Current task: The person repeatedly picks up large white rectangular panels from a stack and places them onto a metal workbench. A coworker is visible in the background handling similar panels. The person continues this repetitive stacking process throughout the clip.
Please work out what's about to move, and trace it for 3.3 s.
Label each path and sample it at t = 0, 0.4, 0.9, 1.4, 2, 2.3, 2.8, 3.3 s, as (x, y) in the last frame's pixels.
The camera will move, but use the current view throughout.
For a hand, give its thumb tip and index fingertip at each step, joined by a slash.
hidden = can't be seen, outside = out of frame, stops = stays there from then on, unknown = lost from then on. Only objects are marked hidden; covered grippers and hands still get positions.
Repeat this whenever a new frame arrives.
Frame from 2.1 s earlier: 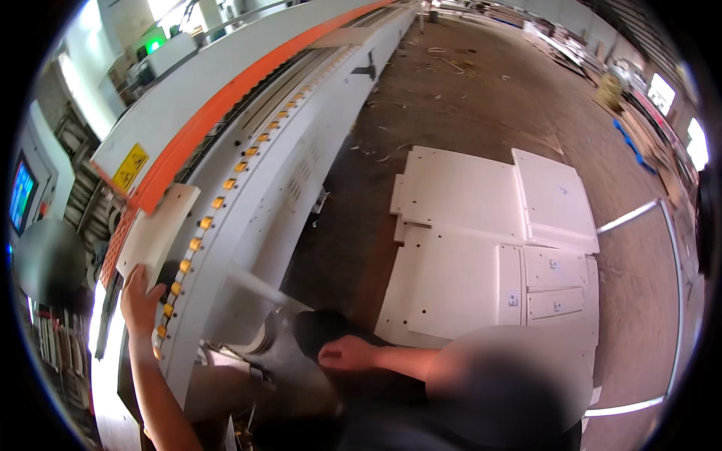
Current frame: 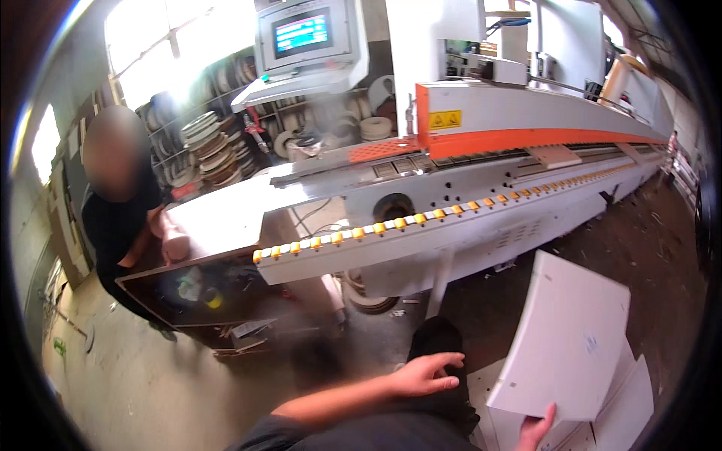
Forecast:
large white panel with label and corner holes: (563, 336) (449, 277) (370, 224) (368, 212) (399, 208) (427, 202) (451, 183) (451, 183)
left hand: (457, 381)/(464, 355) (405, 381)/(415, 372) (285, 285)/(291, 269) (304, 269)/(277, 253) (353, 257)/(326, 240) (379, 258)/(366, 237) (371, 372)/(373, 369) (370, 376)/(368, 372)
right hand: (549, 409)/(549, 398) (472, 358)/(476, 334) (412, 280)/(407, 277) (428, 344)/(427, 343) (432, 344)/(428, 343) (481, 350)/(475, 350) (583, 423)/(576, 425) (596, 434)/(589, 437)

